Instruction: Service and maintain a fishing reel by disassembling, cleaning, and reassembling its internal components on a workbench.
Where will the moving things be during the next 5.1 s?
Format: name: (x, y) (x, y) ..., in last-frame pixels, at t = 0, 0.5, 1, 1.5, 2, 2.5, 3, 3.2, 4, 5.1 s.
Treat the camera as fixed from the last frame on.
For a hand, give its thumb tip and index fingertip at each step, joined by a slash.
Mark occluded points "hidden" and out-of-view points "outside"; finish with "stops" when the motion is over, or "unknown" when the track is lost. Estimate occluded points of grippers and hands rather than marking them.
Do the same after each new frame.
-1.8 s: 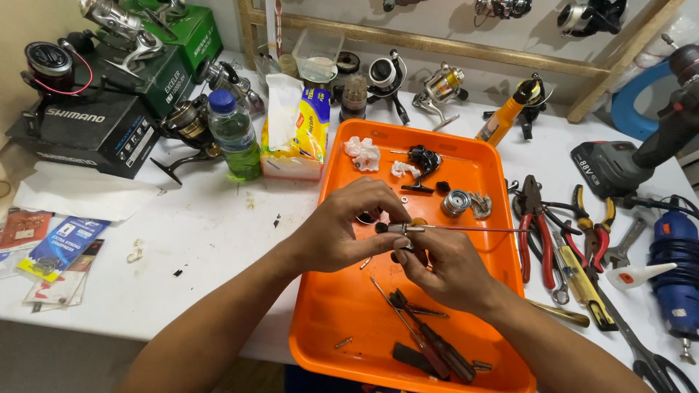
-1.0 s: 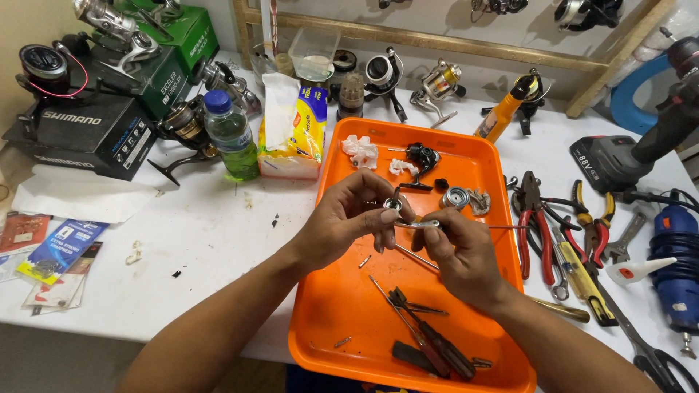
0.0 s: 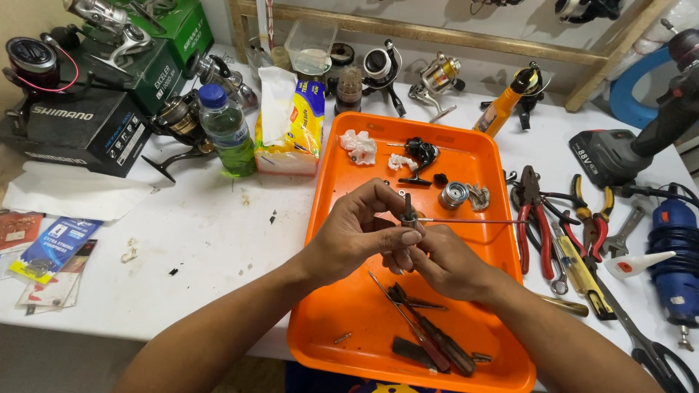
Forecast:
silver and black reel handle: (408, 218) (407, 223) (417, 236) (421, 237) (420, 237) (421, 246) (421, 247) (421, 249) (417, 220) (353, 185)
left hand: (413, 235)/(410, 212) (407, 230)/(409, 213) (403, 243)/(410, 197) (403, 235)/(409, 197) (411, 244)/(418, 210) (417, 251)/(424, 219) (412, 252)/(418, 216) (414, 255)/(417, 211) (424, 221)/(431, 206) (347, 169)/(375, 173)
right hand: (397, 244)/(393, 262) (396, 239)/(394, 244) (408, 237)/(414, 219) (407, 240)/(417, 221) (407, 232)/(405, 227) (408, 239)/(403, 235) (412, 240)/(405, 234) (415, 244)/(408, 236) (413, 221)/(421, 226) (438, 248)/(450, 245)

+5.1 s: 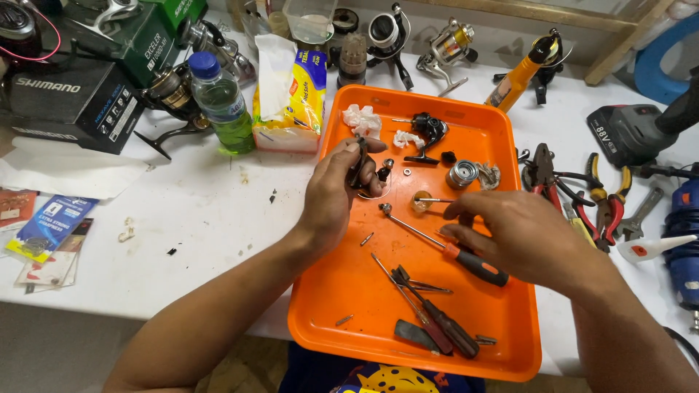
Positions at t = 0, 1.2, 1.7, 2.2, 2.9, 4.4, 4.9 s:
silver and black reel handle: (358, 164) (396, 179) (406, 205) (414, 209) (424, 208) (340, 159) (275, 149)
black and yellow screwdriver: hidden (462, 240) (499, 215) (483, 221) (464, 211) (485, 222) (480, 219)
left hand: (352, 146)/(382, 150) (392, 180)/(404, 148) (421, 222)/(432, 183) (434, 228)/(434, 195) (437, 225)/(437, 190) (373, 162)/(362, 167) (308, 154)/(277, 152)
right hand: (448, 231)/(460, 228) (472, 247)/(475, 242) (497, 219)/(486, 199) (474, 223)/(475, 198) (463, 219)/(464, 199) (474, 224)/(467, 204) (471, 222)/(464, 203)

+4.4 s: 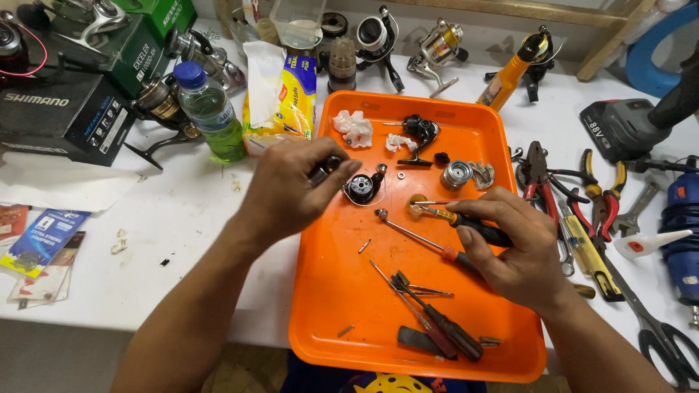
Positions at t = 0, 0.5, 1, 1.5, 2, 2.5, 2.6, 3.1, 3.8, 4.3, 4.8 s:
silver and black reel handle: (327, 166) (263, 157) (352, 202) (398, 239) (398, 241) (402, 239) (403, 238) (408, 239) stops
black and yellow screwdriver: (472, 225) (467, 222) (469, 227) (483, 247) (480, 253) (465, 263) (460, 267) (467, 265) (466, 263) (470, 253) (460, 249)
left hand: (358, 168)/(349, 173) (296, 161)/(266, 160) (366, 214)/(375, 194) (407, 260)/(418, 226) (415, 271)/(414, 230) (420, 259)/(422, 223) (420, 259)/(418, 222) (419, 266)/(419, 227) (414, 261)/(424, 224) (417, 256)/(424, 212) (416, 253)/(420, 215)
right hand: (461, 227)/(454, 207) (458, 225)/(451, 206) (464, 236)/(461, 206) (476, 252)/(477, 233) (469, 253)/(467, 239) (452, 261)/(454, 244) (448, 265)/(452, 246) (455, 269)/(461, 248) (458, 271)/(463, 248) (463, 261)/(464, 240) (447, 264)/(461, 238)

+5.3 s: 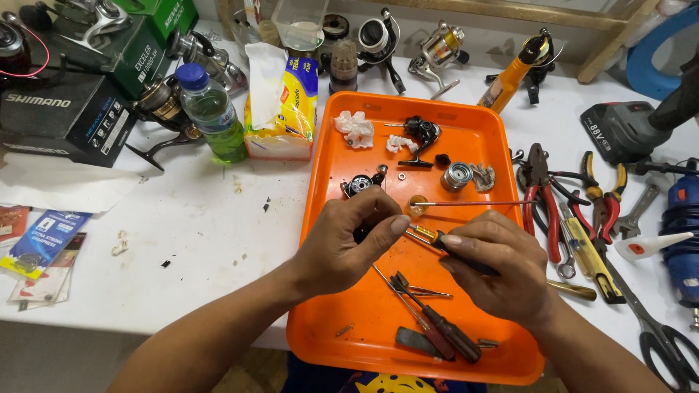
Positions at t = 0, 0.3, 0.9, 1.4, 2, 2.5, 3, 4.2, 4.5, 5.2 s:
black and yellow screwdriver: (453, 247) (457, 241) (462, 226) (478, 197) (481, 170) (369, 131) (362, 119) (370, 121) (372, 100) (368, 135)
left hand: (403, 222)/(391, 234) (366, 188)/(367, 197) (294, 166)/(286, 175) (297, 151)/(283, 168) (279, 151)/(269, 155) (291, 165)/(280, 149) (293, 162)/(278, 144) (308, 169)/(294, 155) stops
right hand: (443, 258)/(449, 238) (445, 253)/(443, 232) (460, 229)/(452, 209) (471, 206)/(467, 180) (489, 189)/(477, 154) (368, 141)/(361, 120) (366, 138)/(357, 114) (369, 138)/(365, 117) (369, 126)/(367, 99) (373, 148)/(367, 142)

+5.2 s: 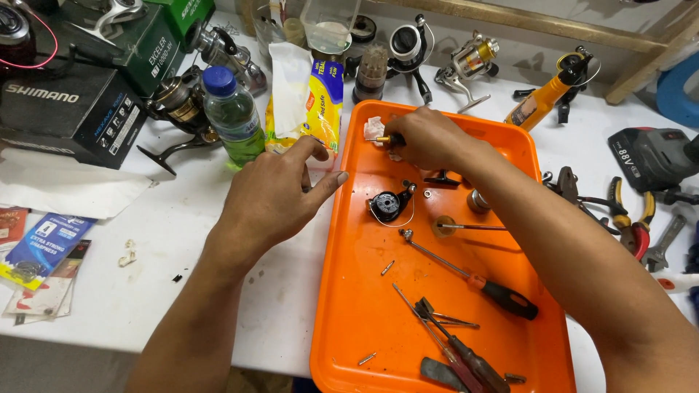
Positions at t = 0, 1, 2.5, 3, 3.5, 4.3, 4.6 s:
silver and black reel handle: hidden hidden (325, 228) hidden hidden (413, 242) (460, 279)
black and yellow screwdriver: (393, 140) (398, 142) (401, 140) (372, 123) (333, 136) (482, 262) (533, 277)
large crumpled white tissue: (378, 134) (378, 131) (382, 135) (336, 126) (296, 138) (377, 327) (377, 327)
left hand: (340, 176)/(324, 157) (340, 175)/(324, 156) (346, 156)/(392, 173) (335, 169)/(317, 143) (311, 156)/(291, 178) (420, 184)/(445, 180) (487, 223)/(504, 210)
right hand: (398, 154)/(392, 147) (398, 158)/(394, 151) (396, 152)/(389, 133) (354, 141)/(349, 129) (308, 153)/(307, 146) (445, 268)/(440, 232) (477, 281)/(473, 257)

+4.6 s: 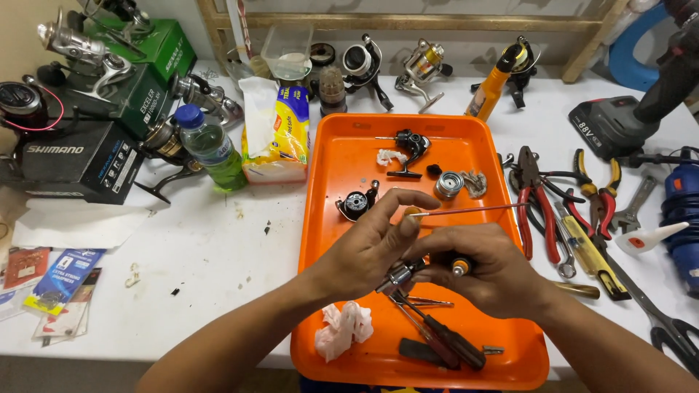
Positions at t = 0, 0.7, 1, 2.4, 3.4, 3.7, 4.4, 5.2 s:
silver and black reel handle: (398, 275) (405, 252) (400, 247) (398, 235) (402, 253) (404, 253) (403, 249) (402, 247)
black and yellow screwdriver: (459, 265) (463, 239) (472, 253) (453, 257) (461, 258) (450, 263) (444, 262) (441, 265)
left hand: (411, 221)/(438, 207) (419, 270)/(428, 250) (414, 263)/(412, 251) (408, 241)/(414, 218) (400, 244)/(422, 238) (397, 242)/(419, 242) (397, 240)/(415, 237) (398, 241)/(411, 234)
right hand: (414, 276)/(402, 254) (452, 251)/(445, 230) (462, 266)/(471, 227) (441, 262)/(447, 237) (446, 265)/(451, 237) (441, 269)/(444, 243) (434, 270)/(441, 241) (434, 273)/(439, 245)

